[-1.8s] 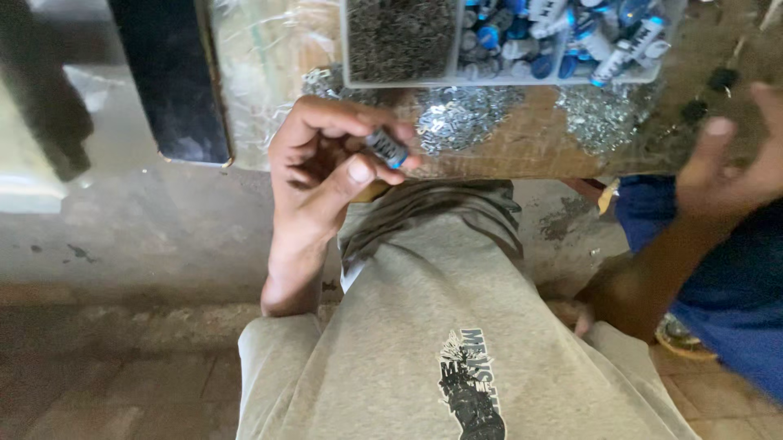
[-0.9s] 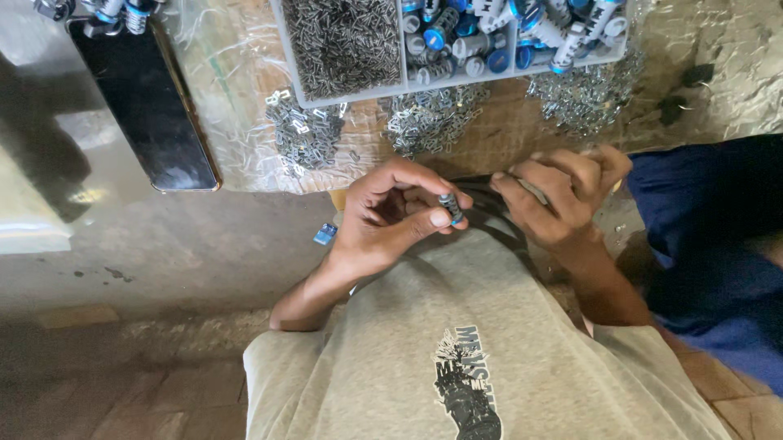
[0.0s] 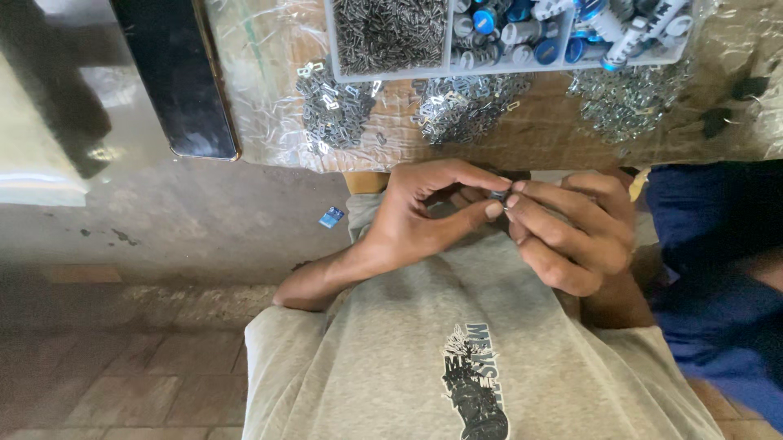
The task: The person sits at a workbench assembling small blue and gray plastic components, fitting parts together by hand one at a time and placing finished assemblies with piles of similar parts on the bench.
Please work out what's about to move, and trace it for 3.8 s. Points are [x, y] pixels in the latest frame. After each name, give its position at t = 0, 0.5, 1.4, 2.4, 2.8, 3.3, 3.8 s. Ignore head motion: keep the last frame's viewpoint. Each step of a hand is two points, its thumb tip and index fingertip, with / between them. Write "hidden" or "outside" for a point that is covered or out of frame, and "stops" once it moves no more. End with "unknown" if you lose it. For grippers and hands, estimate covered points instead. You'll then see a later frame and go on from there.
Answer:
gray lock cylinder with blue cap: [500, 199] [512, 222] [508, 200] [502, 203] [495, 198] [476, 190] [474, 194]
left hand: [492, 211]/[501, 184] [509, 236]/[521, 214] [502, 210]/[512, 184] [495, 215]/[503, 190] [487, 213]/[495, 186] [469, 200]/[473, 180] [467, 202]/[475, 174]
right hand: [502, 211]/[524, 238] [527, 217]/[570, 178] [504, 218]/[532, 233] [515, 199]/[525, 204] [495, 207]/[531, 224] [492, 176]/[507, 145] [485, 196]/[495, 200]

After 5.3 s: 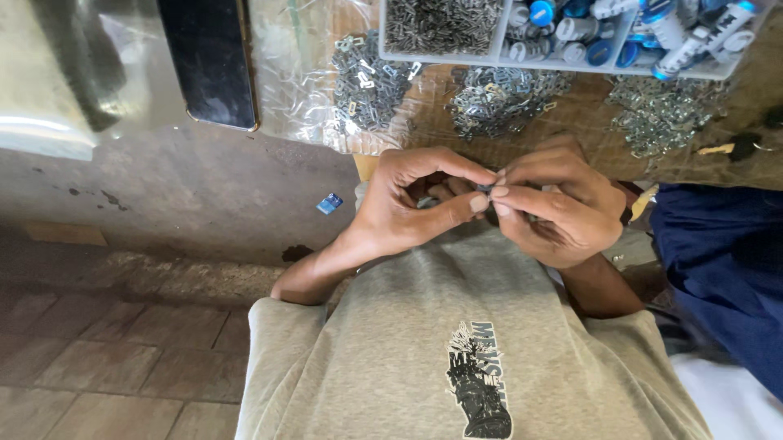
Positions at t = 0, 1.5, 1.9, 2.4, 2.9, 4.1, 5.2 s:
gray lock cylinder with blue cap: [485, 193] [385, 186] [416, 185] [397, 172] [447, 186] [511, 203] hidden
left hand: [480, 202]/[489, 177] [380, 190]/[374, 168] [409, 186]/[409, 163] [389, 174]/[384, 151] [439, 189]/[443, 165] [506, 221]/[503, 198] [498, 149]/[494, 124]
right hand: [490, 194]/[504, 191] [419, 172]/[427, 142] [448, 171]/[457, 163] [422, 174]/[425, 157] [446, 184]/[463, 184] [523, 203]/[514, 173] unknown

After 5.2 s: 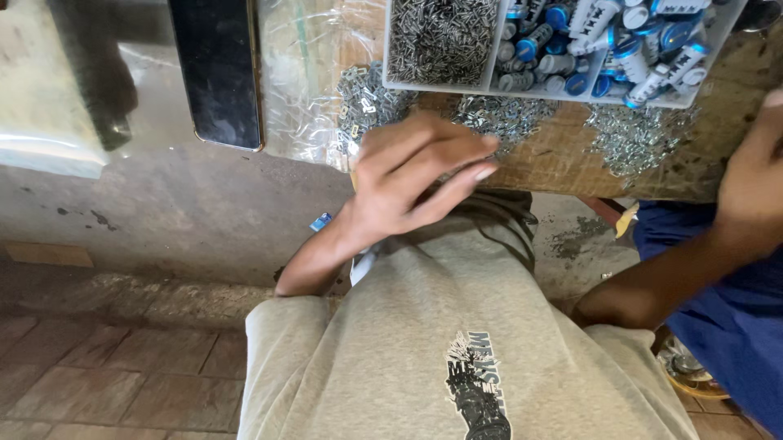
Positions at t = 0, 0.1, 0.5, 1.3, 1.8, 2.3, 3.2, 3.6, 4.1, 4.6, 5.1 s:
gray lock cylinder with blue cap: hidden hidden hidden [348, 65] [420, 70] [444, 79] [443, 89] [443, 92] [442, 88] [443, 98] [441, 96]
left hand: [494, 171]/[490, 149] [517, 147]/[512, 119] [526, 67]/[545, 44] [347, 77]/[339, 55] [415, 82]/[403, 50] [434, 91]/[424, 60] [438, 97]/[434, 65] [435, 98]/[433, 69] [434, 101]/[430, 74] [434, 104]/[430, 71] [427, 106]/[421, 72]

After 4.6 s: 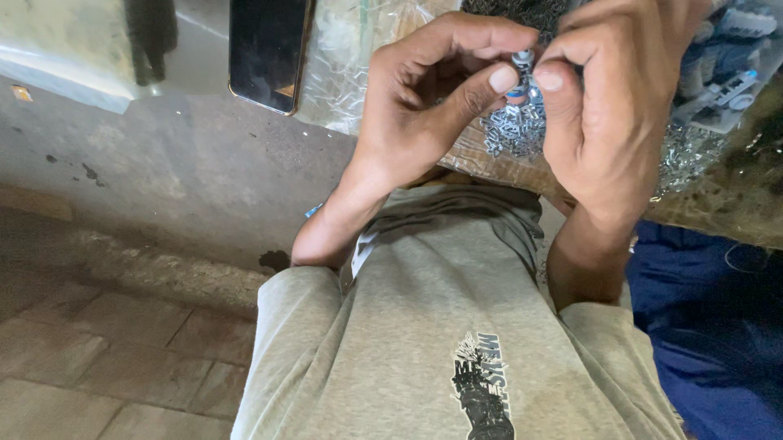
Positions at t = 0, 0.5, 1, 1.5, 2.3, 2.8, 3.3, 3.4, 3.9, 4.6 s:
gray lock cylinder with blue cap: [520, 76] [519, 72] [518, 76] [523, 78] [514, 76] [512, 76] [464, 46] [462, 50] [516, 67] [525, 73]
left hand: [509, 81]/[514, 45] [502, 81]/[504, 44] [503, 82]/[508, 45] [505, 84]/[507, 50] [497, 86]/[498, 57] [504, 86]/[506, 55] [451, 55]/[446, 27] [450, 58]/[448, 29] [498, 75]/[500, 49] [510, 83]/[510, 54]
right hand: [538, 60]/[560, 62] [536, 53]/[551, 63] [530, 67]/[552, 65] [536, 60]/[559, 64] [555, 58]/[583, 83] [533, 72]/[546, 76] [545, 42]/[555, 22] [552, 40]/[556, 18] [552, 51]/[573, 62] [533, 33]/[567, 62]

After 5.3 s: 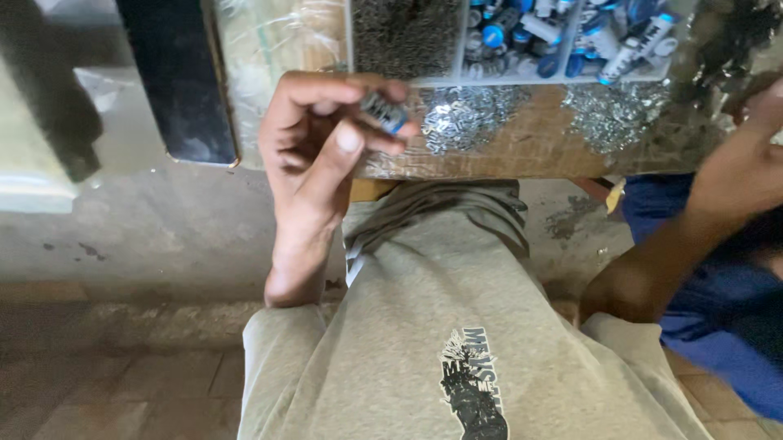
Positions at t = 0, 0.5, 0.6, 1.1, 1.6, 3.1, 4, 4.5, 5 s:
gray lock cylinder with blue cap: [384, 112] [427, 180] [438, 186] [463, 201] [494, 208] [482, 220] [475, 224] [446, 205] [451, 205]
left hand: [358, 126]/[359, 103] [413, 182]/[409, 161] [424, 188]/[423, 164] [453, 206]/[454, 180] [482, 213]/[490, 188] [475, 220]/[486, 198] [470, 233]/[477, 210] [442, 210]/[447, 184] [445, 206]/[451, 183]

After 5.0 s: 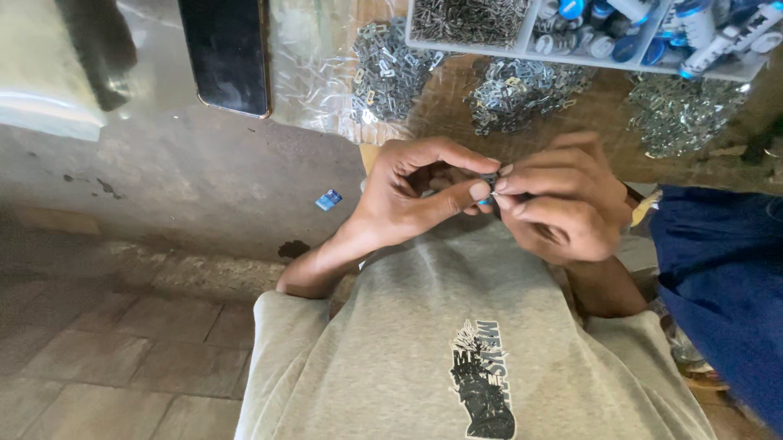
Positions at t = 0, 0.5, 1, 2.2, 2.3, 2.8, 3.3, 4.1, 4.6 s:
gray lock cylinder with blue cap: [487, 189] [387, 161] [416, 178] [414, 181] [420, 181] [404, 196] [431, 178] [503, 216] [517, 228]
left hand: [480, 189]/[491, 165] [384, 162]/[379, 138] [407, 178]/[406, 152] [406, 184]/[408, 157] [410, 184]/[414, 159] [398, 194]/[397, 178] [422, 185]/[424, 160] [497, 224]/[509, 196] [510, 247]/[525, 216]
right hand: [490, 194]/[518, 202] [423, 177]/[427, 117] [432, 177]/[434, 176] [433, 165]/[437, 168] [427, 175]/[432, 173] [430, 186]/[442, 139] [451, 182]/[458, 178] [506, 218]/[521, 217] [753, 196]/[769, 171]

